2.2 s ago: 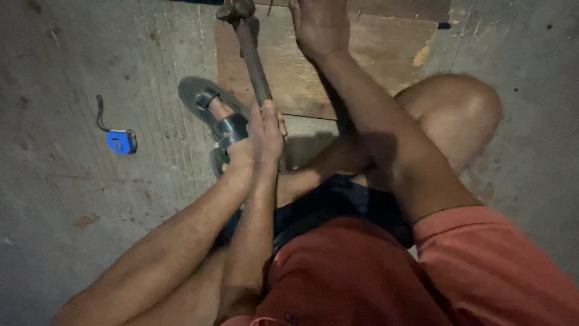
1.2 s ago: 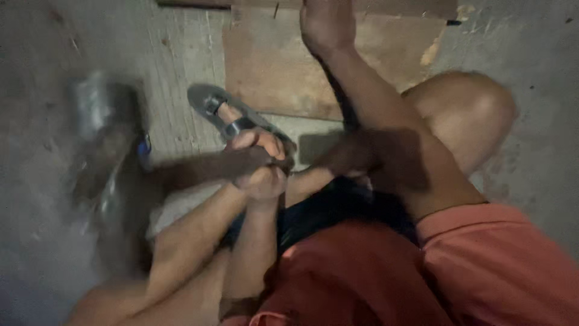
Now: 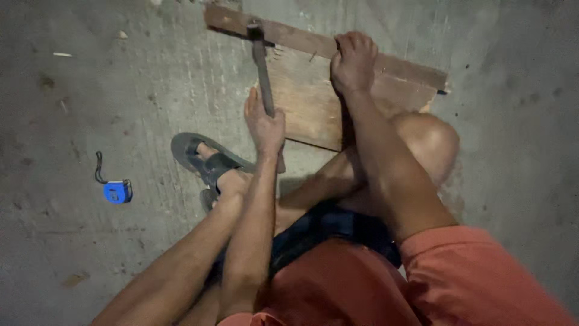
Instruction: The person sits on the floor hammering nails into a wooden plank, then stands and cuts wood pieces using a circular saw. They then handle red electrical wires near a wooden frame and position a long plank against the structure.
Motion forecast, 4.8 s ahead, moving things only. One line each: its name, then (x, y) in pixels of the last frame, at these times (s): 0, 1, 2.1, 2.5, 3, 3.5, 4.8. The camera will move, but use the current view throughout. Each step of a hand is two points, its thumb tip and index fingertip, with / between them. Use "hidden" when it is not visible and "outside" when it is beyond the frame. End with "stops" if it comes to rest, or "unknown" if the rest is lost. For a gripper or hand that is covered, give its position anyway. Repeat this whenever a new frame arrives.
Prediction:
hammer: (264, 80) (290, 94) (285, 97) (210, 223) (232, 138) (292, 99) (219, 79)
plywood panel with nailed wood strip: (326, 86) (328, 98) (330, 98) (326, 98) (326, 99) (326, 99) (327, 76)
left hand: (276, 108)/(254, 87) (288, 120)/(281, 108) (286, 114)/(283, 125) (282, 154)/(266, 141) (280, 130)/(277, 135) (291, 123)/(281, 119) (223, 99)/(209, 90)
right hand: (341, 53)/(339, 37) (334, 58)/(333, 40) (333, 58)/(333, 44) (331, 58)/(330, 45) (330, 57)/(327, 46) (331, 55)/(327, 45) (328, 35)/(328, 17)

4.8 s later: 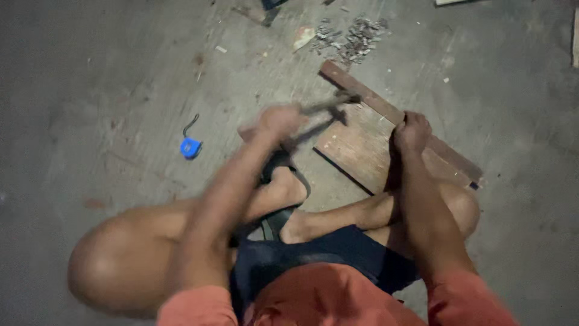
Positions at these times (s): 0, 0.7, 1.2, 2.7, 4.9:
hammer: (312, 109) (188, 132) (196, 133) (244, 67) (160, 102)
blue and white tape measure: (190, 147) (196, 149) (205, 150) hidden (138, 112)
plywood panel with nailed wood strip: (385, 145) (392, 147) (392, 147) (392, 147) (355, 192)
left hand: (309, 121)/(300, 113) (192, 146)/(173, 146) (211, 150)/(189, 143) (267, 156)/(250, 153) (133, 114)/(137, 115)
right hand: (399, 115)/(403, 105) (485, 228)/(467, 212) (480, 222)/(487, 202) (384, 243)/(405, 238) (387, 194)/(399, 179)

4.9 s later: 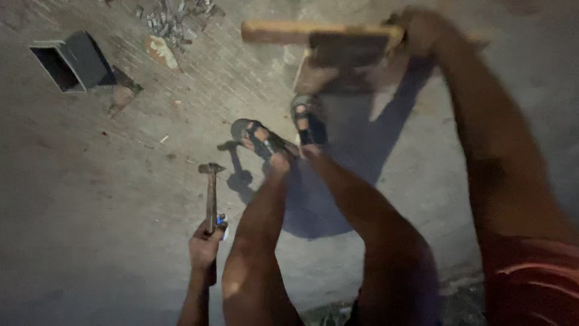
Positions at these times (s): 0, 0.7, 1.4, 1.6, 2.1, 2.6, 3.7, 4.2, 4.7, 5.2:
hammer: (212, 204) (203, 299) outside hidden hidden hidden hidden hidden hidden hidden
blue and white tape measure: (221, 222) (220, 324) outside hidden hidden hidden hidden hidden hidden hidden
plywood panel with nailed wood strip: (353, 56) (412, 174) hidden hidden hidden hidden hidden hidden hidden hidden
left hand: (224, 226)/(221, 221) (219, 294)/(215, 288) outside unknown
right hand: (382, 44)/(375, 11) (447, 231)/(461, 198) unknown

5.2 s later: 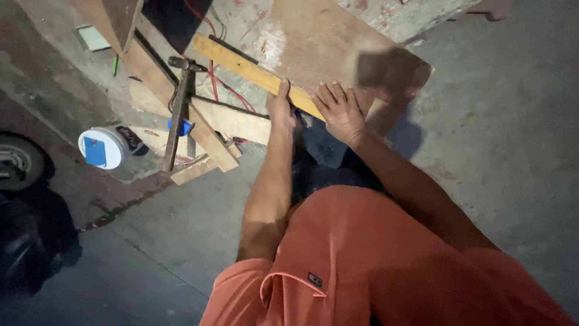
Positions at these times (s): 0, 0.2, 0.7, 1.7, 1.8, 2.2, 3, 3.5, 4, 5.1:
plywood panel with nailed wood strip: (335, 59) (333, 58) (342, 55) (358, 21) outside (389, 58) (332, 72) (316, 48) (316, 49) (299, 93)
left hand: (285, 74)/(284, 73) (280, 65)/(275, 66) (281, 67)/(274, 61) (321, 39)/(310, 18) (319, 44)/(304, 17) (310, 81)/(309, 78) (316, 131)/(311, 124) (319, 110)/(314, 99) (318, 119)/(312, 111) (228, 146)/(212, 145)
right hand: (325, 113)/(314, 94) (325, 110)/(312, 91) (318, 109)/(310, 90) (362, 40)/(363, 13) (382, 7)/outside (448, 19)/(439, 3) (345, 41)/(341, 31) (356, 53)/(368, 11) (378, 73)/(377, 49) (357, 129)/(386, 113)

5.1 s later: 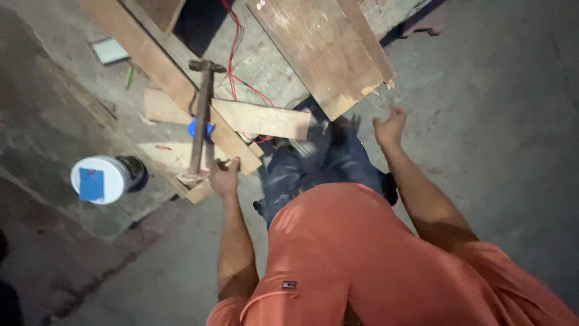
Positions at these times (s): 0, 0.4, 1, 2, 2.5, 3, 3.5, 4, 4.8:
hammer: (202, 113) (202, 113) (202, 113) (204, 106) (103, 92) (78, 69) stops
wooden T-square guide: (176, 81) (176, 81) (176, 81) (176, 81) (176, 81) (176, 81) (176, 81) (160, 95) (161, 96)
short pale plywood strip: (228, 115) (228, 115) (228, 115) (228, 115) (231, 116) (195, 107) (186, 106) stops
left hand: (241, 154)/(223, 158) (243, 145)/(212, 139) (252, 159)/(230, 145) (215, 139)/(204, 131) (131, 116)/(131, 121) (153, 126)/(147, 128) (203, 161)/(196, 162) (216, 185)/(205, 179) (219, 177)/(214, 172)
right hand: (368, 108)/(391, 89) (335, 161)/(338, 143) (344, 188)/(347, 170) (303, 156)/(310, 146) (283, 125)/(293, 116) (245, 132)/(252, 126) (234, 136)/(236, 134) (232, 139)/(239, 138) (231, 12)/(227, 22)

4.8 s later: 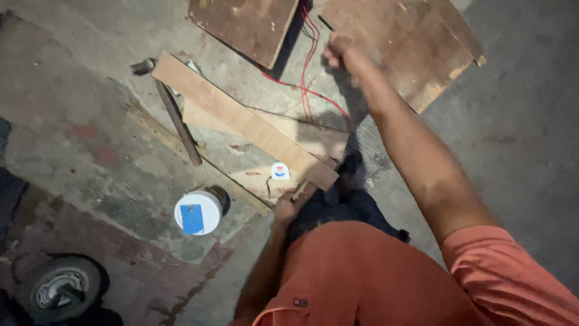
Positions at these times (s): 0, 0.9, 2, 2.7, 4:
wooden T-square guide: (247, 124) (236, 152) (229, 152) (228, 140) (417, 93)
red circular saw with plywood base: (246, 27) (270, 34) (501, 222) (515, 222) (393, 225)
left hand: (308, 190)/(298, 186) (276, 224)/(270, 227) (257, 218)/(248, 220) (257, 204)/(249, 208) (374, 109)/(368, 91)
right hand: (321, 27)/(318, 38) (288, 25)/(284, 19) (520, 228)/(511, 224) (525, 245)/(517, 243) (410, 245)/(408, 243)

